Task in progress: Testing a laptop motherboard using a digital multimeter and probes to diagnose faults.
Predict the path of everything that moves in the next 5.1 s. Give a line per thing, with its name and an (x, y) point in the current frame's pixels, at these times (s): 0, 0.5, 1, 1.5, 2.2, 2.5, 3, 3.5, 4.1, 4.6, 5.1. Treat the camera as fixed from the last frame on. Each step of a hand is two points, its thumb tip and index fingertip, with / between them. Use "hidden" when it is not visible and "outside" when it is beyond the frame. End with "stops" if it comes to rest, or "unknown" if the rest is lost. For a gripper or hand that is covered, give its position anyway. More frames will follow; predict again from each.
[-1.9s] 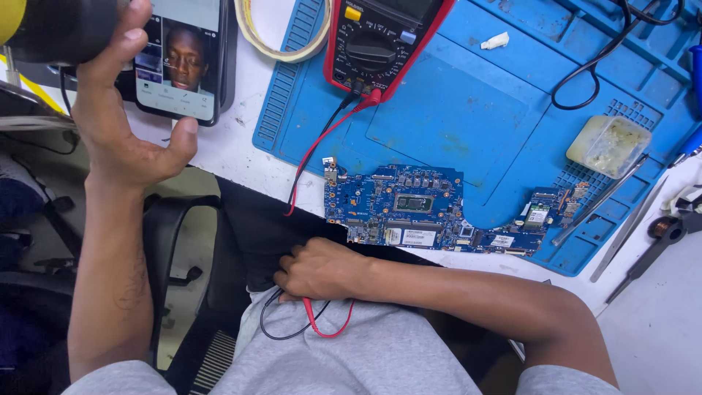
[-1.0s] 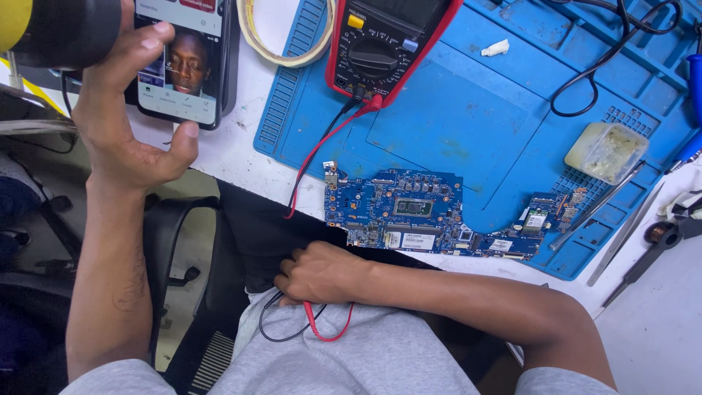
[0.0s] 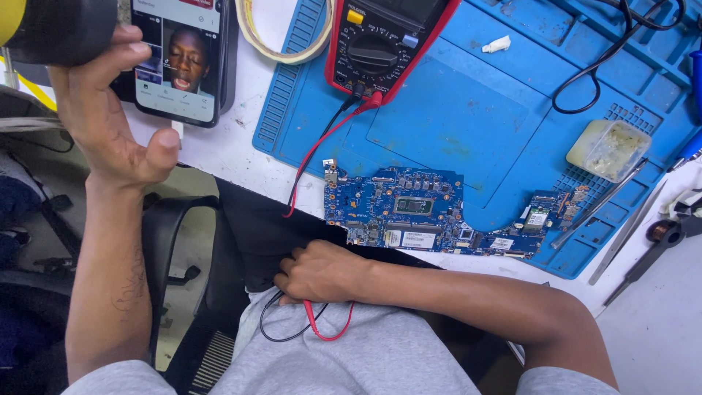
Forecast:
red multimeter probe: (308, 307) (308, 308) (308, 309) (308, 308) (308, 308) (309, 307) (308, 306) (308, 304) (296, 349) (346, 337) (463, 302)
black multimeter probe: (274, 297) (274, 297) (274, 298) (274, 297) (274, 297) (276, 297) (275, 298) (274, 298) (275, 349) (293, 345) (238, 288)
left hand: (167, 134)/(142, 50) (175, 164)/(136, 51) (183, 171)/(138, 75) (189, 149)/(129, 65) (194, 154)/(138, 61) (197, 160)/(147, 70) (196, 165)/(152, 73) (196, 173)/(155, 78) (220, 265)/(228, 199) (305, 341)/(338, 314) (261, 283)/(273, 259)
right hand: (280, 303)/(291, 281) (280, 303)/(292, 282) (279, 304)/(292, 282) (279, 303)/(293, 281) (280, 303)/(292, 280) (280, 303)/(293, 281) (280, 303)/(294, 281) (281, 302)/(293, 279) (249, 342)/(267, 322) (306, 301)/(322, 289) (471, 310)/(430, 254)

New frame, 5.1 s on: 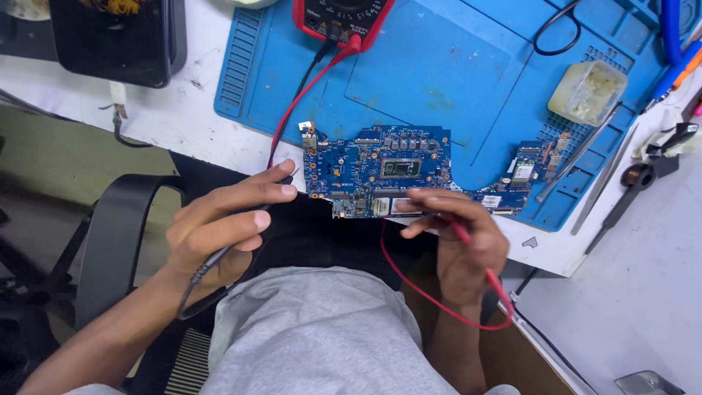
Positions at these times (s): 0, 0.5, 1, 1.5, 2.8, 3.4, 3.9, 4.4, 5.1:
red multimeter probe: (472, 246) (483, 230) (475, 230) (476, 228) (474, 224) (471, 220) (471, 214) (465, 221) (430, 211)
black multimeter probe: (225, 250) (243, 237) (267, 235) (270, 236) (275, 229) (287, 233) stops
left hand: (252, 243)/(263, 215) (275, 212)/(279, 204) (303, 205)/(310, 201) (304, 208)/(311, 194) (304, 206)/(310, 193) (321, 196)/(325, 198) (323, 191)/(324, 194) stops
right hand: (484, 249)/(430, 203) (483, 213)/(497, 189) (457, 207)/(470, 191) (463, 207)/(463, 189) (470, 212)/(463, 186) (453, 202)/(471, 185) (455, 198)/(464, 181) (449, 203)/(452, 192) (407, 201)/(407, 184)

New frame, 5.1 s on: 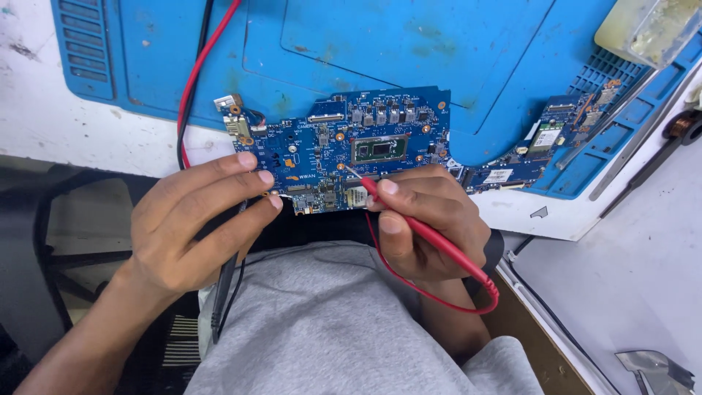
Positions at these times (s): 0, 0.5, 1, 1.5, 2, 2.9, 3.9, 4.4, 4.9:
red multimeter probe: (426, 230) (403, 196) (400, 188) (401, 190) (400, 190) (409, 178) (403, 181) stops
right hand: (393, 214)/(392, 191) (365, 177)/(363, 150) (366, 170)/(362, 144) (366, 171)/(362, 145) (364, 174)/(362, 142) (372, 170)/(364, 142) (370, 162)/(357, 145) (371, 164)/(360, 146) (364, 166)/(357, 141)

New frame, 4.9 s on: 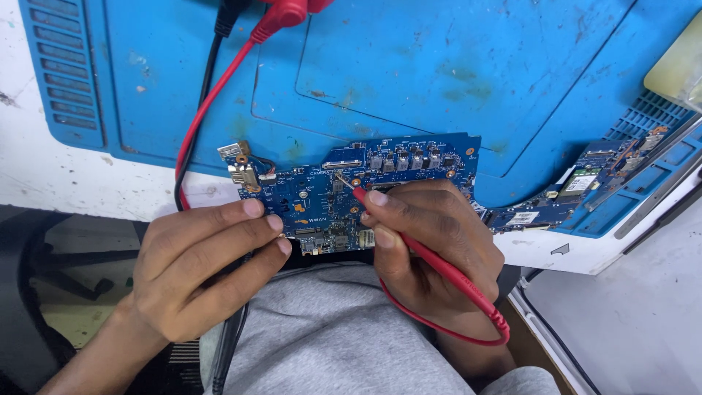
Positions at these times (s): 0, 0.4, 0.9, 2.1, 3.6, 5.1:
red multimeter probe: (423, 252) (434, 247) (435, 247) (434, 243) (438, 246) (450, 257)
right hand: (382, 229)/(376, 199) (385, 223)/(388, 195) (385, 217)/(391, 194) (383, 219)/(389, 192) (392, 227)/(392, 197) (413, 242)/(404, 212)

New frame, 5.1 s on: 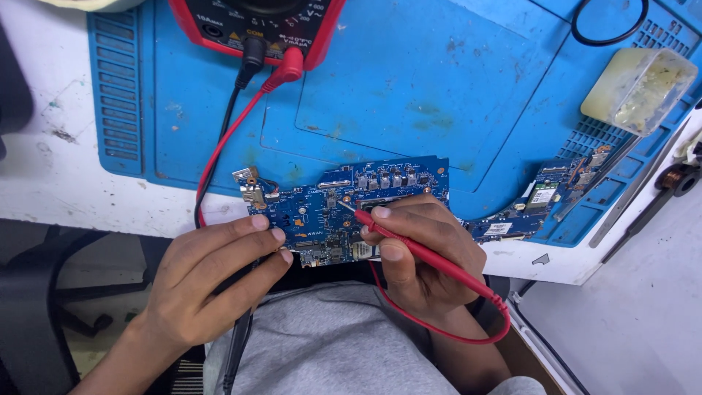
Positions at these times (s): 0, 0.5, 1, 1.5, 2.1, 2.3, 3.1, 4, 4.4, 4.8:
red multimeter probe: (423, 253) (448, 269) (434, 281) (421, 269) (414, 268) (399, 274) (339, 268) (338, 270) (339, 270) (345, 269)
black multimeter probe: (240, 327) (243, 324) (243, 323) (242, 324) (239, 321) (234, 323) (237, 306) stops
blue laptop motherboard: (389, 212) (396, 212) (394, 211) (393, 211) (389, 206) (383, 206) stops
left hand: (288, 260)/(287, 254) (289, 264)/(289, 253) (282, 267)/(291, 256) (276, 267)/(291, 257) (274, 271)/(288, 255) (269, 270)/(289, 255) stops
right hand: (392, 242)/(385, 218) (448, 273)/(397, 232) (422, 271)/(372, 251) (403, 259)/(363, 236) (394, 257)/(372, 231) (378, 261)/(364, 239) (317, 264)/(321, 237) stops

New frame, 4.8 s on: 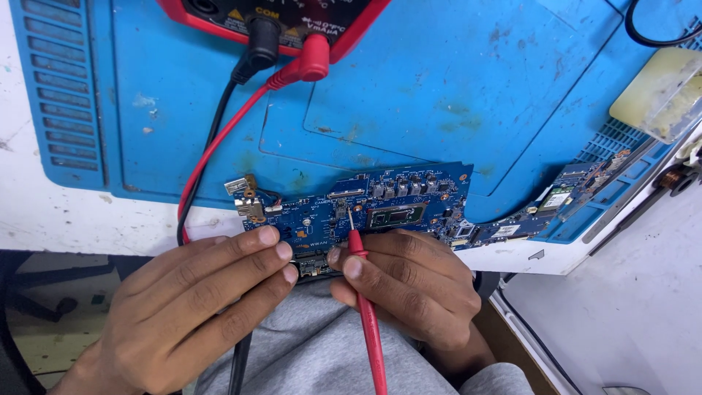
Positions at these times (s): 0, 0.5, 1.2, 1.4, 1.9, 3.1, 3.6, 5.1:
red multimeter probe: (365, 303) (359, 305) (361, 310) (369, 313) (431, 293) (429, 281) stops
right hand: (331, 293)/(344, 264) (326, 295)/(341, 267) (327, 285)/(340, 268) (332, 290)/(349, 267) (401, 281)/(400, 250) (392, 258)/(391, 238) (385, 263)/(387, 245) (391, 262)/(393, 238)

